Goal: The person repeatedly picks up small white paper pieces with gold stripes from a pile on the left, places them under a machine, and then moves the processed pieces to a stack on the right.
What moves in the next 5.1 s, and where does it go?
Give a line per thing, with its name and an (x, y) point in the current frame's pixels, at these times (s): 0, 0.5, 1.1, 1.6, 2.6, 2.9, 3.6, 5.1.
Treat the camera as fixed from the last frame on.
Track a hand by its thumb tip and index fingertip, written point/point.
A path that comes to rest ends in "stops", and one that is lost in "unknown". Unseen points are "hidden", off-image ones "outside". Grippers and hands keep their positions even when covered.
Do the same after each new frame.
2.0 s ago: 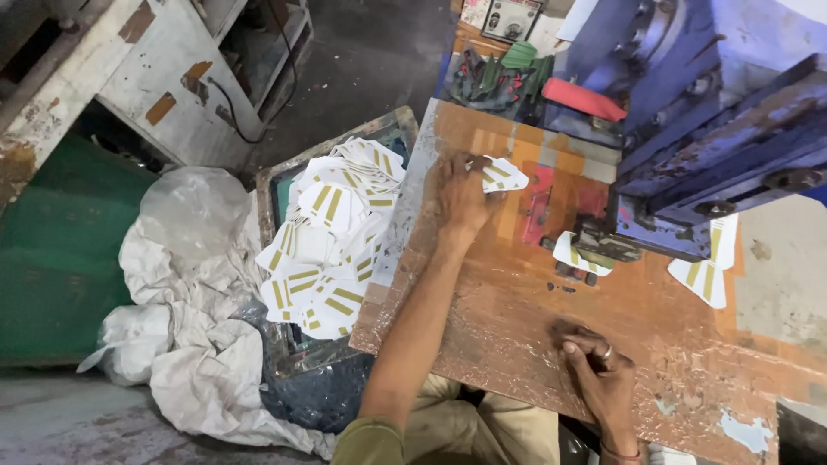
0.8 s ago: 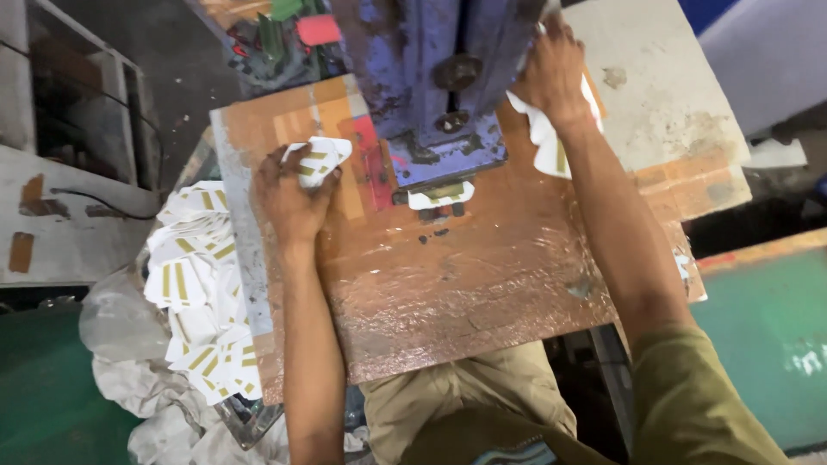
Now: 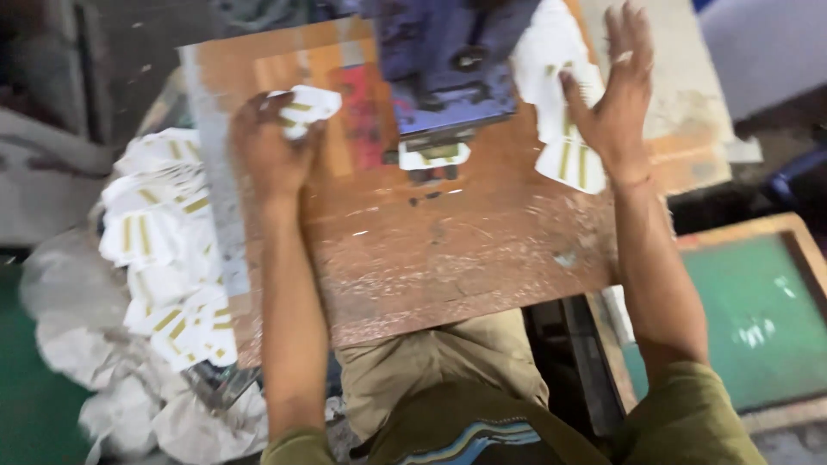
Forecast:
white paper piece with gold stripes: (433, 155) (433, 155) (433, 155) (367, 120) (315, 123) (309, 120) (282, 120) hidden
white paper piece with gold stripes: (570, 164) (554, 162) (481, 203) (452, 159) (433, 165) (431, 169) (431, 169) (301, 131)
white paper piece with gold stripes: hidden hidden (564, 174) (564, 174) (564, 174) (564, 174) (466, 205) (436, 171)
white paper piece with gold stripes: hidden hidden hidden hidden hidden (561, 132) (561, 132) (555, 161)
left hand: (318, 124)/(288, 97) (304, 130)/(274, 105) (379, 145)/(377, 108) (333, 121)/(341, 107) (302, 121)/(291, 114) (294, 123)/(284, 113) (336, 133)/(331, 102) (279, 124)/(255, 113)
right hand: (568, 79)/(607, 34) (564, 171)/(563, 156) (468, 258)/(470, 230) (420, 233)/(425, 179) (394, 248)/(397, 191) (448, 244)/(442, 206) (467, 242)/(469, 222) (569, 180)/(569, 161)

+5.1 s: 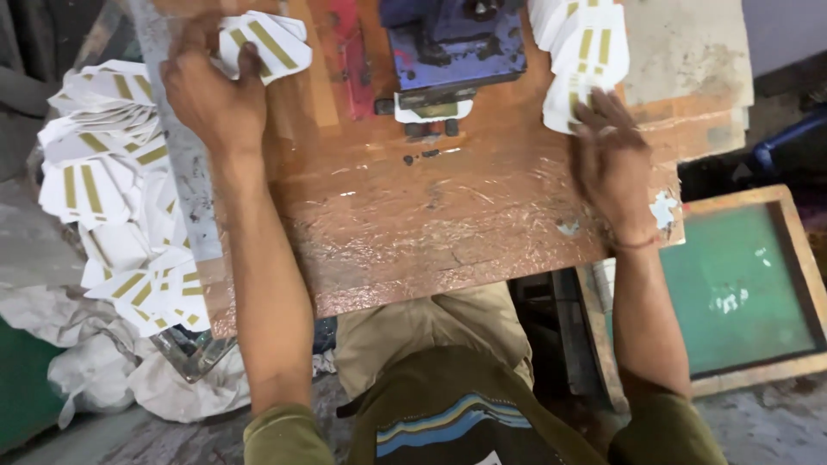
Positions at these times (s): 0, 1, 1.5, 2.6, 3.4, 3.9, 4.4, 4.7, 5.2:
white paper piece with gold stripes: (433, 110) (318, 48) (285, 39) (268, 43) hidden hidden hidden hidden hidden
white paper piece with gold stripes: (572, 103) (440, 110) (432, 114) (388, 71) (314, 32) (254, 37) hidden hidden hidden
white paper piece with gold stripes: hidden (581, 114) (570, 115) (479, 93) (425, 113) (425, 113) (386, 63) (313, 33) (314, 33)
white paper piece with gold stripes: hidden hidden hidden (579, 114) (566, 113) (464, 164) (470, 94) (433, 102) (429, 114)
left hand: (241, 37)/(209, 19) (295, 55)/(293, 39) (280, 39)/(277, 17) (370, 70)/(380, 60) (274, 34)/(271, 21) (307, 62)/(300, 21) (363, 71)/(380, 57) (266, 27)/(261, 28) (269, 37)/(263, 31)
right hand: (585, 126)/(586, 104) (416, 198)/(415, 137) (544, 163)/(544, 126) (434, 173)/(445, 110) (568, 140)/(574, 122) (462, 226)/(468, 187) (433, 181)/(443, 113) (402, 198)/(404, 134) (589, 131)/(589, 119)

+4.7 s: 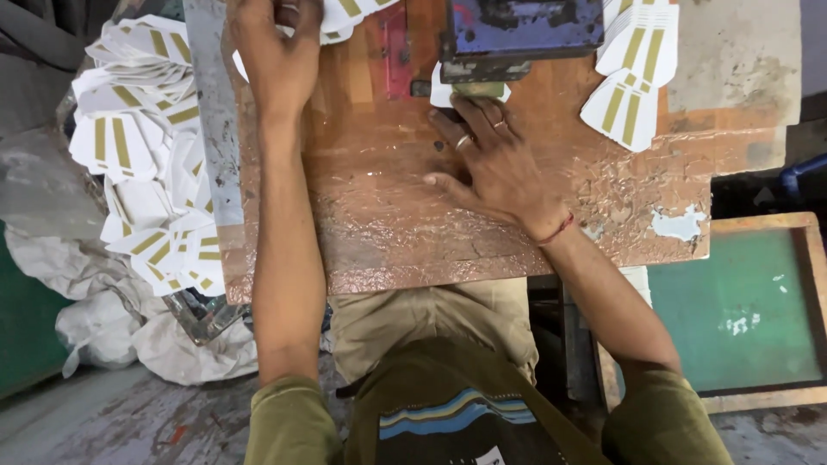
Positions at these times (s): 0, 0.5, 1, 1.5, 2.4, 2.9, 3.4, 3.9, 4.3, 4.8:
white paper piece with gold stripes: (358, 6) (358, 8) (315, 10) hidden hidden hidden hidden hidden hidden hidden
white paper piece with gold stripes: (470, 89) (464, 102) (464, 102) (402, 28) outside outside hidden hidden hidden hidden
white paper piece with gold stripes: (620, 115) (607, 111) (495, 158) (477, 94) (461, 81) (461, 81) (367, 25) outside outside outside
white paper piece with gold stripes: hidden hidden (614, 115) (614, 115) (609, 95) (498, 136) (507, 96) (468, 85) (475, 79) (475, 79)
left hand: outside (312, 8)/(307, 1) (392, 57)/(388, 9) (359, 31)/(370, 5) (316, 6)/outside (411, 55)/outside (342, 25)/(344, 10) outside outside outside
right hand: (428, 185)/(436, 120) (623, 135)/(625, 123) (486, 213)/(493, 187) (457, 172)/(459, 112) (615, 121)/(613, 109) (473, 212)/(482, 168) (462, 177)/(468, 112) (435, 176)/(442, 115) outside (613, 33)/outside

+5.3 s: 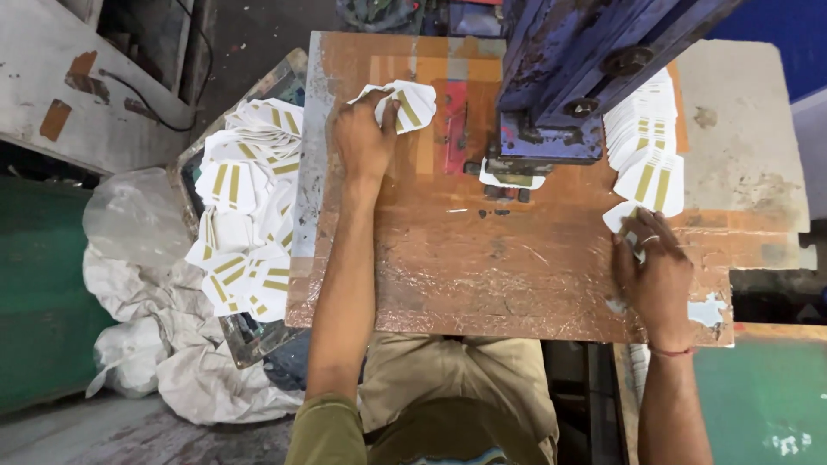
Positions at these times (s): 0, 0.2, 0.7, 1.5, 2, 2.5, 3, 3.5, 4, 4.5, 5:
white paper piece with gold stripes: (512, 177) (512, 177) (512, 177) (407, 106) (405, 137) stops
white paper piece with gold stripes: (624, 220) (637, 220) (543, 238) (559, 237) (592, 250) (583, 246) (570, 243) (567, 242) (544, 244) (529, 245) (530, 240)
left hand: (393, 102)/(389, 90) (381, 100)/(364, 65) (471, 146)/(478, 112) (381, 102)/(375, 96) (400, 107)/(361, 69) (402, 125)/(374, 96) (406, 126)/(379, 97) (406, 125)/(387, 92) (405, 123)/(383, 93) (407, 110)/(384, 92) (404, 106)/(383, 89)
right hand: (623, 235)/(627, 219) (636, 227)/(635, 223) (545, 256)/(548, 247) (538, 254)/(542, 246) (536, 261)/(539, 254) (539, 256)/(542, 249) (542, 256)/(544, 247) (541, 255)/(542, 247) stops

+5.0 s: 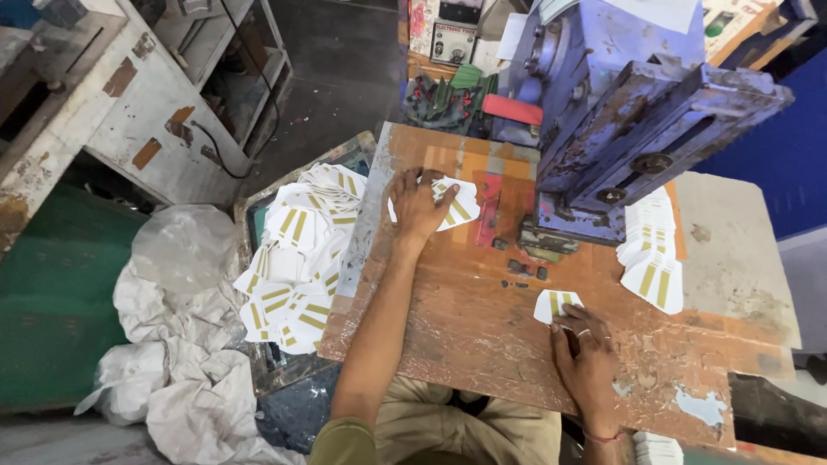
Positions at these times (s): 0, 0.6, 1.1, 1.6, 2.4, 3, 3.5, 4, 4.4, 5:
white paper piece with gold stripes: (558, 306) (555, 307) (556, 310) (577, 279) (535, 267) (526, 272) (526, 272) (526, 272) (498, 220) (471, 205)
white paper piece with gold stripes: (654, 283) (654, 283) (654, 283) (654, 283) (654, 283) (654, 283) (629, 311) (554, 322) (546, 272) (523, 278)
left hand: (455, 189)/(439, 174) (425, 168)/(424, 159) (436, 174)/(427, 159) (453, 219)/(452, 199) (443, 227)/(417, 185) (436, 208)/(428, 188) (438, 216)/(439, 199) (489, 256)/(496, 225) (469, 222)/(476, 213) (443, 201)/(441, 197)
right hand: (557, 328)/(559, 321) (554, 328)/(556, 321) (555, 333)/(559, 328) (530, 331)/(555, 290) (471, 319)/(494, 270) (522, 327)/(537, 293) (638, 325)/(636, 313) (509, 386)/(529, 340) (507, 322)/(524, 282) (625, 329)/(641, 314)

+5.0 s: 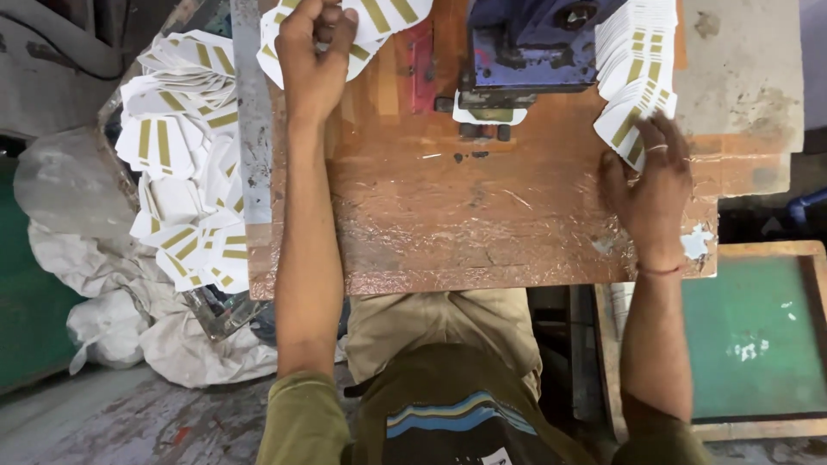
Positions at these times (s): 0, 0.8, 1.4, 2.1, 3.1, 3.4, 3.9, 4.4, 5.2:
white paper piece with gold stripes: (392, 12) (344, 28) hidden hidden hidden hidden hidden hidden hidden
white paper piece with gold stripes: (488, 114) (488, 114) outside (358, 3) hidden hidden hidden hidden hidden
white paper piece with gold stripes: (627, 133) (526, 168) (487, 103) (489, 109) outside outside (367, 10) (344, 16) hidden
white paper piece with gold stripes: hidden (635, 129) (635, 129) (537, 174) (489, 105) (487, 108) (487, 108) (482, 104) (361, 12)
white paper piece with gold stripes: hidden hidden hidden (639, 128) (639, 128) (629, 125) (526, 166) (547, 120) (481, 109)
left hand: (350, 14)/(344, 8) (447, 92)/(451, 47) (347, 1)/outside (331, 13)/outside (349, 6)/outside (348, 7)/outside (355, 15)/outside (440, 88)/(455, 58) (347, 27)/outside
right hand: (618, 150)/(639, 127) (486, 257)/(506, 197) (462, 193)/(470, 142) (542, 203)/(546, 191) (448, 185)/(458, 126) (609, 145)/(644, 114) (521, 201)/(523, 185) (499, 203)/(521, 138) (610, 137)/(634, 115)

